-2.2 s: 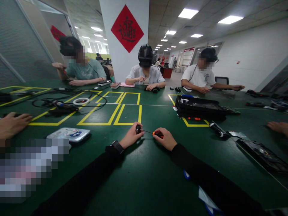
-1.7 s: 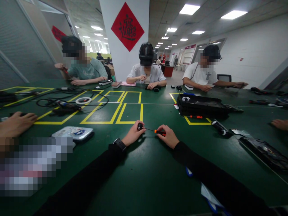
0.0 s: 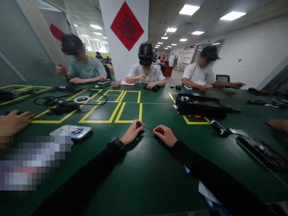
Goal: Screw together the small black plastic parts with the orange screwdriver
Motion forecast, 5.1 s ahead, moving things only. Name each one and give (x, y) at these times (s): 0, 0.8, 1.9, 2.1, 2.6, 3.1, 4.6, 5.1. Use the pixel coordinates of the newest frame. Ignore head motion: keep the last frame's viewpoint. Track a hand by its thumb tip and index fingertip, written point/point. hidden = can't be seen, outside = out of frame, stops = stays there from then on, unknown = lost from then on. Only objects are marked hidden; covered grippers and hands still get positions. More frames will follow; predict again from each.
small black plastic part: (138, 125) (139, 125) (142, 128) (144, 128) (149, 131) (166, 126) (179, 127) (183, 126)
left hand: (143, 127)/(143, 124) (143, 128)/(143, 124) (146, 130)/(146, 126) (147, 130)/(148, 127) (149, 127)/(152, 123) (150, 128)/(149, 127) (146, 130)/(147, 130) (148, 131)/(149, 130)
right hand: (156, 133)/(155, 131) (156, 132)/(156, 130) (156, 133)/(157, 131) (156, 133)/(157, 131) (149, 139)/(148, 126) (161, 125)/(162, 125) (180, 129)/(178, 124) (185, 128)/(183, 123)

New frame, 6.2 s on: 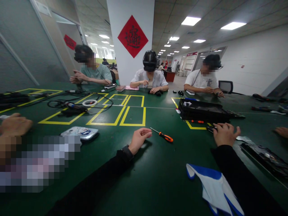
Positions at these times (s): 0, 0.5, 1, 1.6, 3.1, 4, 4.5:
small black plastic part: (212, 130) (211, 130) (211, 130) (211, 130) (206, 130) (162, 139) (134, 127)
left hand: (152, 133)/(151, 131) (154, 134)/(154, 130) (156, 135)/(155, 131) (154, 136)/(153, 131) (154, 136)/(153, 132) (158, 134)/(160, 136) (131, 122)/(134, 125)
right hand: (215, 128)/(213, 126) (163, 139)/(161, 136) (156, 135)/(154, 136) (212, 129)/(212, 128) (205, 130)/(206, 128) (159, 142)/(157, 134) (205, 133)/(208, 127)

